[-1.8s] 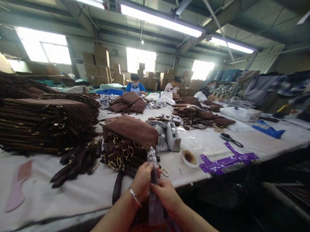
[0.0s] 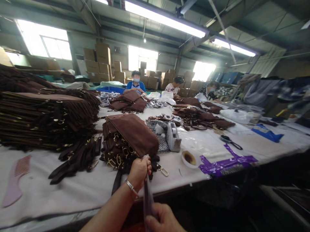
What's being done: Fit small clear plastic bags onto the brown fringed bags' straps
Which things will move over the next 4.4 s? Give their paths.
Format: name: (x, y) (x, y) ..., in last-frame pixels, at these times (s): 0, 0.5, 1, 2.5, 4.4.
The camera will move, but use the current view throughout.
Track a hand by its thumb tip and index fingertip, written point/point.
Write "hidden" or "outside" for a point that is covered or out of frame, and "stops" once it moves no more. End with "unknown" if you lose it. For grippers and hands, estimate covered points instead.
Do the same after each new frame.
long clear plastic strap sleeve: (148, 192) (145, 196) (139, 197) (135, 193) (140, 176)
left hand: (150, 154)/(150, 160) (144, 151)/(145, 162) (142, 176)/(145, 179) (138, 178)/(144, 185) (142, 179)/(144, 188)

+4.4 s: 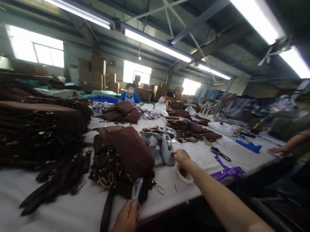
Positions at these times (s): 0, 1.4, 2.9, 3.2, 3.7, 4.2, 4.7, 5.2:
brown fringed bag with wrist strap: (132, 151) (130, 156) (134, 160) (134, 161) (136, 165) (136, 165) (138, 164) (140, 164)
long clear plastic strap sleeve: (135, 197) (130, 213) outside outside outside outside (146, 214) outside
left hand: (138, 200)/(140, 211) (128, 216)/(132, 215) (137, 221)/(139, 225) (138, 218)/(140, 227) (137, 217)/(137, 231) (140, 222)/outside outside (132, 198)/(133, 190)
right hand: (175, 158)/(175, 158) (133, 206)/(133, 214) (142, 218)/(141, 211) (139, 221)/(140, 227) (146, 223)/(144, 229) (143, 226)/outside (144, 231)/outside (150, 225)/outside

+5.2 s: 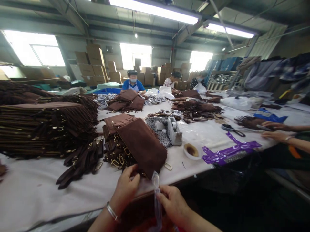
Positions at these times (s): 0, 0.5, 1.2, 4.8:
long clear plastic strap sleeve: (157, 203) (155, 196) (158, 201) hidden
left hand: (139, 174)/(140, 168) (150, 175)/(152, 174) (155, 173)/(152, 180) unknown
right hand: (157, 194)/(155, 199) (160, 185)/(157, 181) (163, 178)/(161, 182) (176, 188)/(176, 189)

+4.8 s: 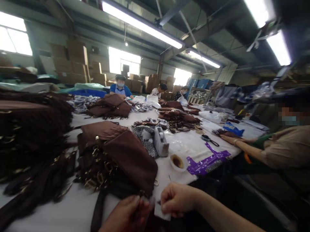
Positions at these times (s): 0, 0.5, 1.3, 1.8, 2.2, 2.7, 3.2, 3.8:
brown fringed bag with wrist strap: hidden (132, 161) (137, 161) (138, 159) stops
small clear plastic bag: (161, 210) (149, 212) (158, 223) (157, 227) (157, 225) stops
right hand: (166, 210)/(166, 212) (154, 193)/(154, 196) (159, 224)/(165, 231) (159, 231)/outside (159, 228)/outside (161, 230)/outside (160, 229)/outside (161, 231)/outside

